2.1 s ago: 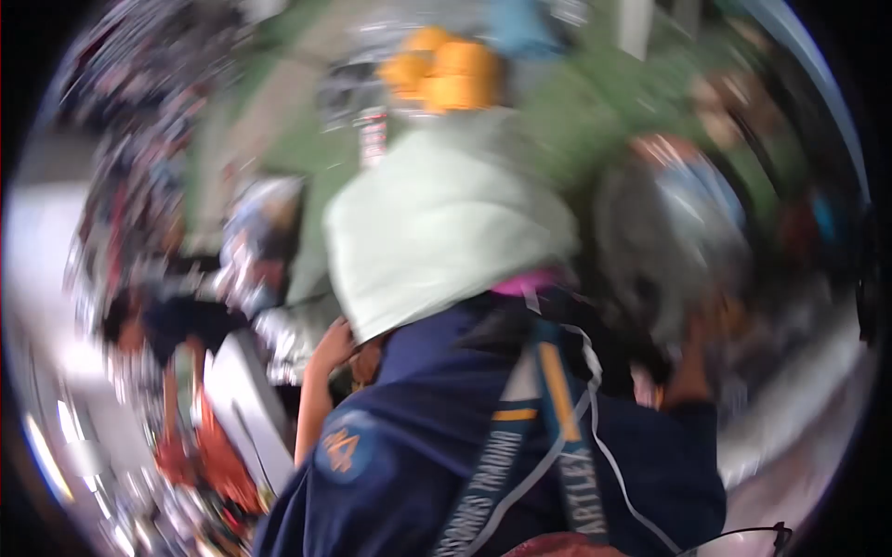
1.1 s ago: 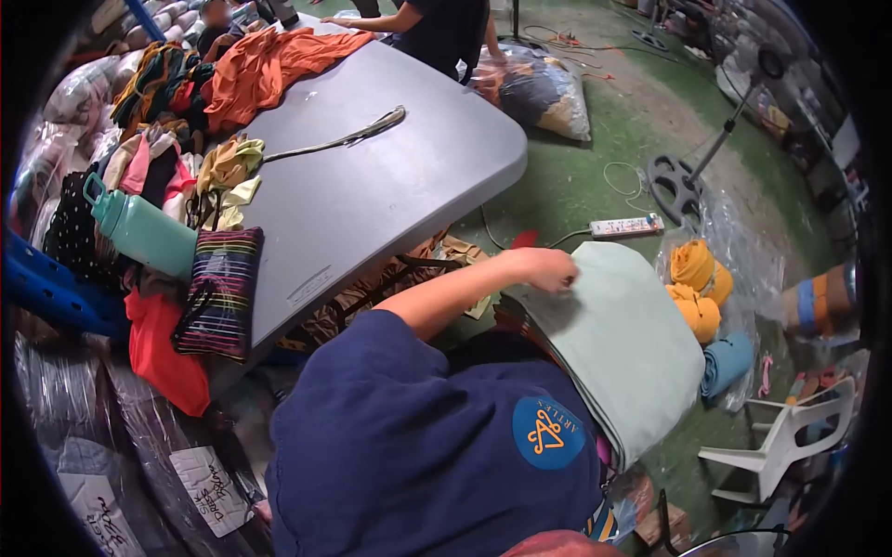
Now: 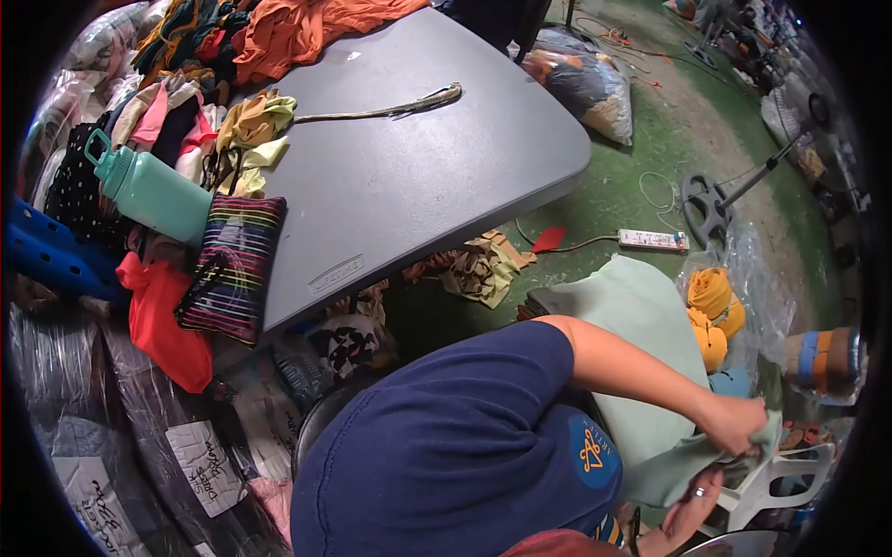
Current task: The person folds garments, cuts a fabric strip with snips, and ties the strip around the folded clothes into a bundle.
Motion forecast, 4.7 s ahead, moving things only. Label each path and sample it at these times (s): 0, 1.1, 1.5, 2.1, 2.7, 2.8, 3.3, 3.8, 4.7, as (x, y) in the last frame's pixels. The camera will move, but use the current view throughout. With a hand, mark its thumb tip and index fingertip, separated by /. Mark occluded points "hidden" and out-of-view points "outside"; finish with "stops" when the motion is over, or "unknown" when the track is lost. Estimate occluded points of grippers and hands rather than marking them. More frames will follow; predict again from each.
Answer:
pale green ribbed top: (697, 466) (688, 507) (685, 520) (749, 462) (790, 401) (758, 409) (642, 389) (634, 378) (637, 379)

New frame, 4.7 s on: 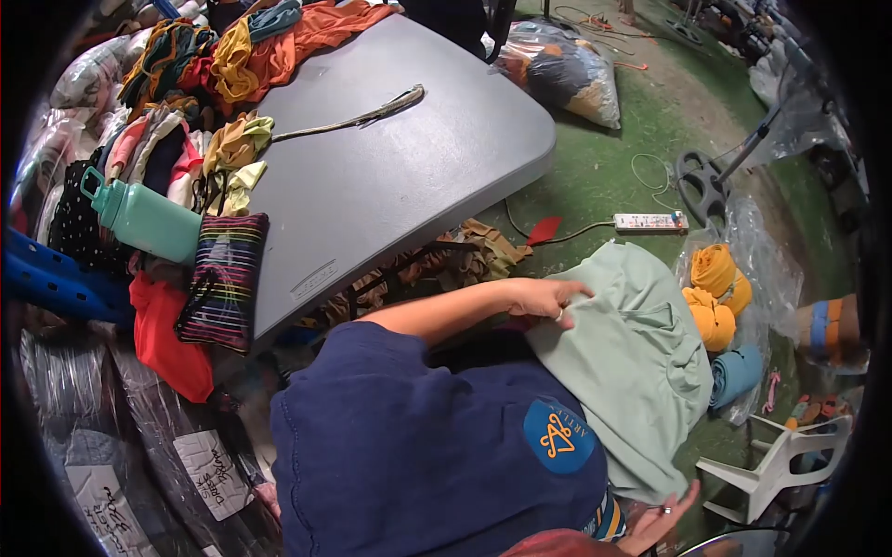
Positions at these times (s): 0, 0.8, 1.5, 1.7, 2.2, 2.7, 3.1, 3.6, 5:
pale green ribbed top: (630, 365) (681, 353) (728, 300) (645, 358) (634, 355) (664, 339) (723, 285) (635, 366) (611, 412)
left hand: (577, 329)/(596, 297) (703, 225)/(719, 207) (716, 173)/(723, 179) (631, 276)/(609, 265) (550, 312)/(552, 304) (637, 228)/(623, 228) (709, 161)/(707, 143) (558, 312)/(572, 304) (586, 240)/(595, 242)
right hand: (668, 491)/(694, 478) (774, 444)/(790, 433) (792, 428)/(791, 411) (687, 470)/(701, 451) (664, 489)/(665, 483) (737, 445)/(746, 435) (810, 422)/(817, 406) (649, 503)/(677, 473) (696, 546)/(691, 540)

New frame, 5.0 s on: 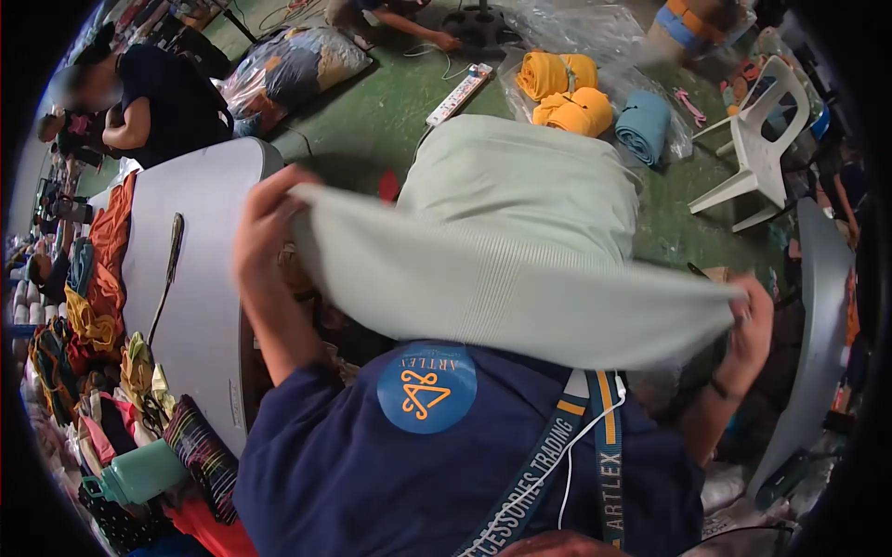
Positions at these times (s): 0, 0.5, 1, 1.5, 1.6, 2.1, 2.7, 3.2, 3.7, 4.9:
pale green ribbed top: (516, 272) (522, 217) (516, 213) (556, 100) (548, 59) (523, 200) (528, 209) (536, 216) stops
left hand: (304, 201)/(317, 191) (424, 146)/(425, 134) (432, 169)/(435, 152) (366, 38)/(379, 16) (346, 36)/(364, 15) (378, 229)/(386, 221) (404, 265)/(413, 250) (426, 271)/(426, 243) (428, 270)/(426, 242) (700, 170)/(704, 164)
right hand: (737, 293)/(728, 290) (635, 191)/(638, 179) (629, 208)/(626, 194) (741, 110)/(733, 84) (756, 123)/(746, 89) (650, 290)/(651, 270) (640, 304)/(641, 285) (608, 416)/(609, 416) (633, 387)/(632, 391) unknown

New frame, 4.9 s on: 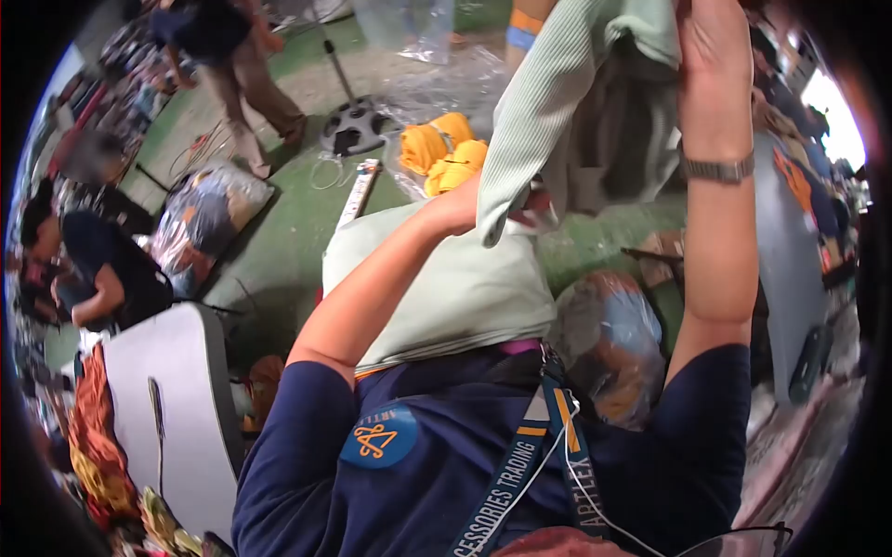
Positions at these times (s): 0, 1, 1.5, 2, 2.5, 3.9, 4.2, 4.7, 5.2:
pale green ribbed top: (585, 104) (369, 211) (370, 132) (389, 265) (411, 288) (360, 140) (410, 290) (385, 244) (398, 320)
left hand: (525, 193)/(536, 181) (279, 147)/(284, 134) (209, 50)/(215, 31) (273, 315)/(278, 323) (323, 356)/(316, 341) (176, 196)/(176, 192) (301, 345)/(303, 330) (212, 276)/(209, 261) (228, 383)/(223, 365)
right hand: outside (353, 184)/(351, 189) (446, 156)/(441, 150) (503, 159)/(500, 153) (483, 243)/(497, 233) (625, 67)/(615, 63) (560, 279)/(555, 265) (608, 184)/(598, 164) (613, 329)/(603, 306)

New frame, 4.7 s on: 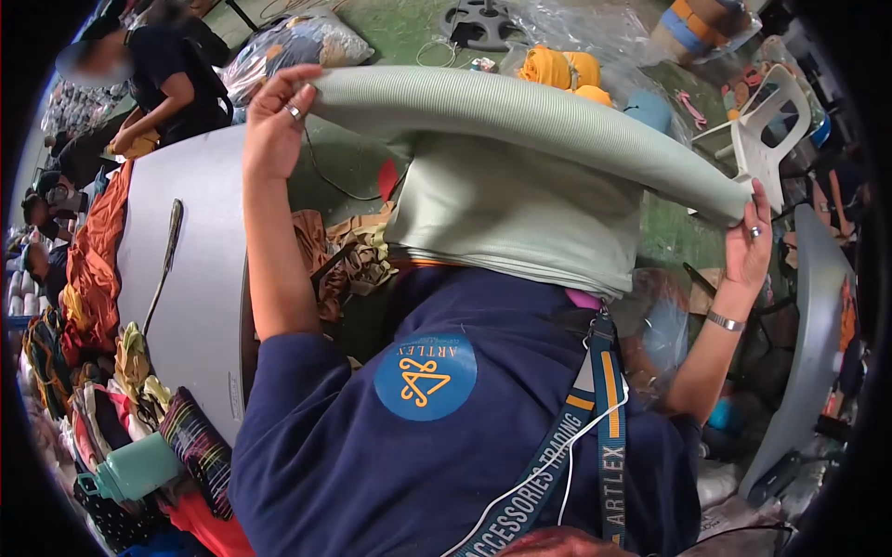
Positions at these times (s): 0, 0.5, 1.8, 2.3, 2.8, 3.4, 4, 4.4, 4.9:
pale green ribbed top: (523, 139) (508, 223) (517, 205) (521, 210) (516, 167) (520, 193) (528, 200) stops
left hand: (313, 90)/(317, 72) (278, 225)/(281, 201) (396, 139)/(393, 133) (429, 146)/(434, 129) (381, 60)/(392, 40) (364, 214)/(376, 203) (402, 255)/(411, 231) (434, 258)/(456, 221) (463, 259)/(502, 217)
right hand: (751, 209)/(749, 186) (692, 337)/(692, 311) (660, 182)/(661, 180) (614, 169)/(622, 152) (677, 151)/(677, 126) (659, 273)/(657, 262) (638, 300)/(640, 290) (620, 416)/(620, 414) (622, 368)/(623, 364)

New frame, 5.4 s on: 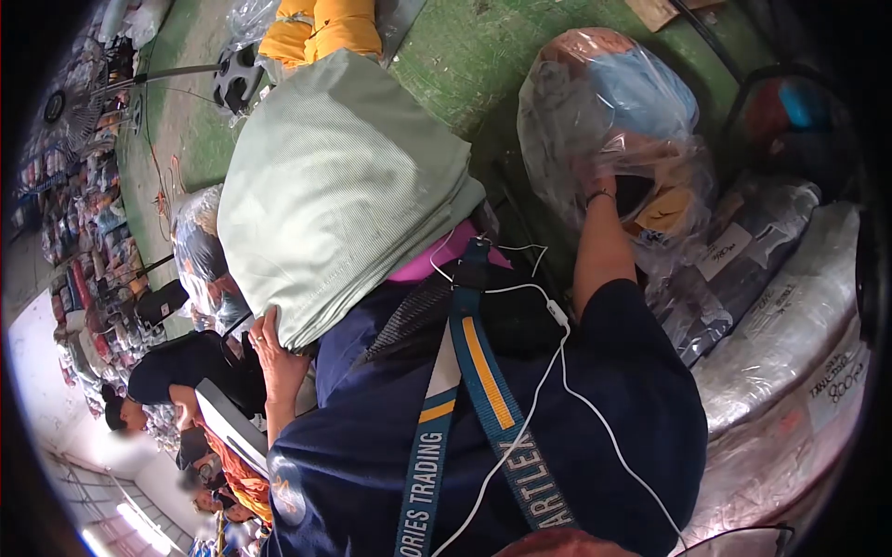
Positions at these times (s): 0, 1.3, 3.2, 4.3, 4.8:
pale green ribbed top: hidden hidden (146, 333) (90, 216) (226, 291)
left hand: (307, 343)/(271, 308) (260, 350)/(241, 320) (88, 313)/(70, 295) (61, 310)/(54, 291) (202, 357)/(203, 352)

